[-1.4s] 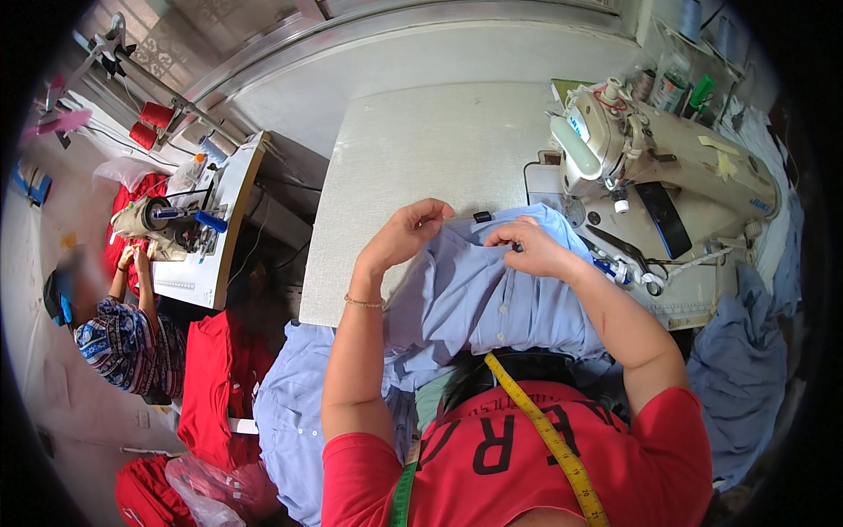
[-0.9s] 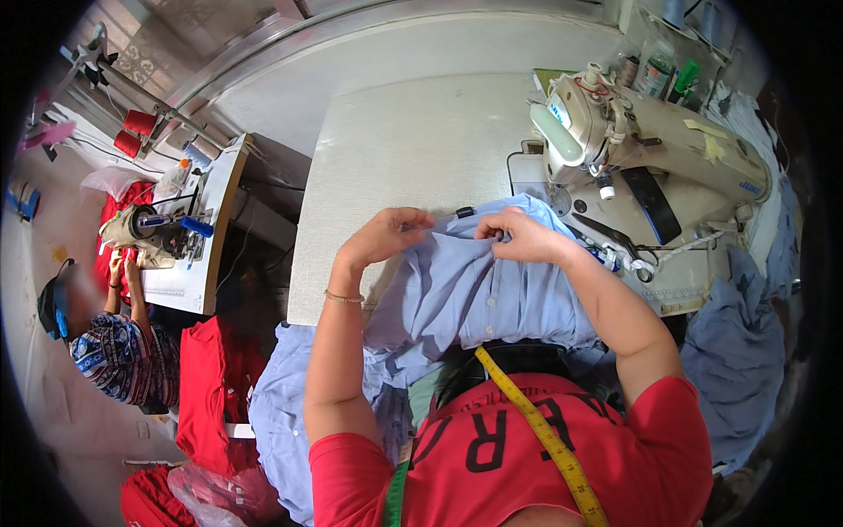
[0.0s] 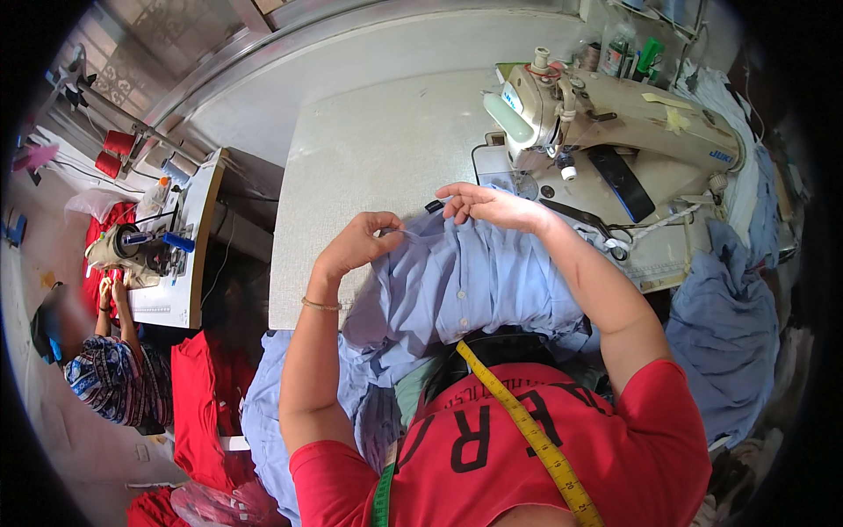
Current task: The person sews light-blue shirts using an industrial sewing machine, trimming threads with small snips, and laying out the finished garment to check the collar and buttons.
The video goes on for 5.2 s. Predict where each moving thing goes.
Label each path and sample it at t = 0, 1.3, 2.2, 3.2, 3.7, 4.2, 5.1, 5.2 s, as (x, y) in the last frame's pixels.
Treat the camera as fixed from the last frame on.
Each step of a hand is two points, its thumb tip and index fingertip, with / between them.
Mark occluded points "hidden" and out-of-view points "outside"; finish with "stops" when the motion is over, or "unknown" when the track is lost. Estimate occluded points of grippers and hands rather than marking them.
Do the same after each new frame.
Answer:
light-blue button-up shirt: (450, 279) (448, 278) (301, 157) (373, 211) (361, 216) (374, 215) stops
navy and white hang tag: hidden hidden hidden (465, 243) (474, 228) (417, 156) stops
small thread snips: (560, 230) (560, 230) (560, 230) (560, 230) (560, 230) (560, 230) (506, 249) (505, 249)
left hand: (402, 240)/(401, 240) (389, 228)/(385, 221) (182, 3)/outside (447, 227)/(448, 229) (437, 238)/(440, 241) (468, 242)/(469, 241) (472, 243)/(482, 245) (473, 243)/(482, 244)
right hand: (476, 219)/(436, 198) (470, 237)/(447, 220) outside (474, 244)/(475, 218) (477, 200)/(461, 192) (475, 249)/(462, 238) (497, 267)/(498, 249) (496, 265)/(499, 248)

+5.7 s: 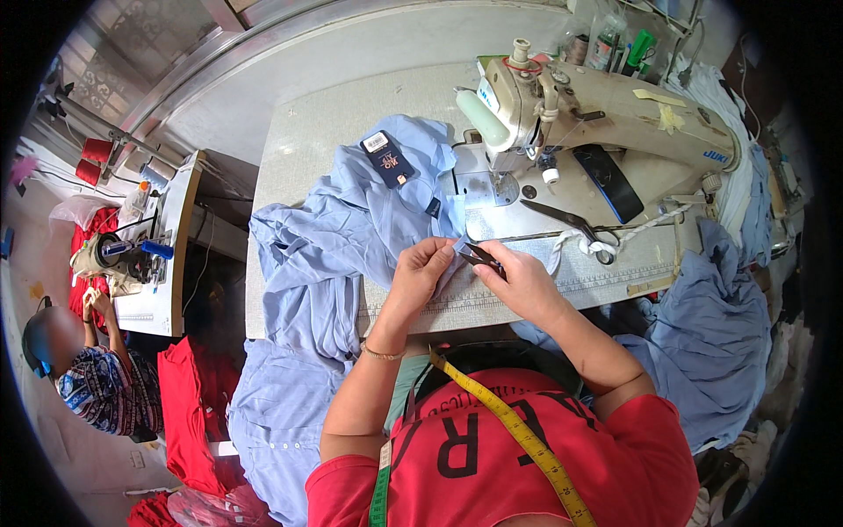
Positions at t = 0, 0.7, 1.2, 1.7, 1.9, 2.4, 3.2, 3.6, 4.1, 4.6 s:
small thread snips: (482, 258) (476, 256) (474, 255) (483, 248) (475, 231) (478, 226) (478, 256) stops
right hand: (478, 269)/(483, 255) (478, 268)/(481, 250) (474, 266)/(476, 248) (473, 260)/(473, 232) (472, 248)/(454, 205) (469, 249)/(449, 214) (476, 265)/(476, 250) stops

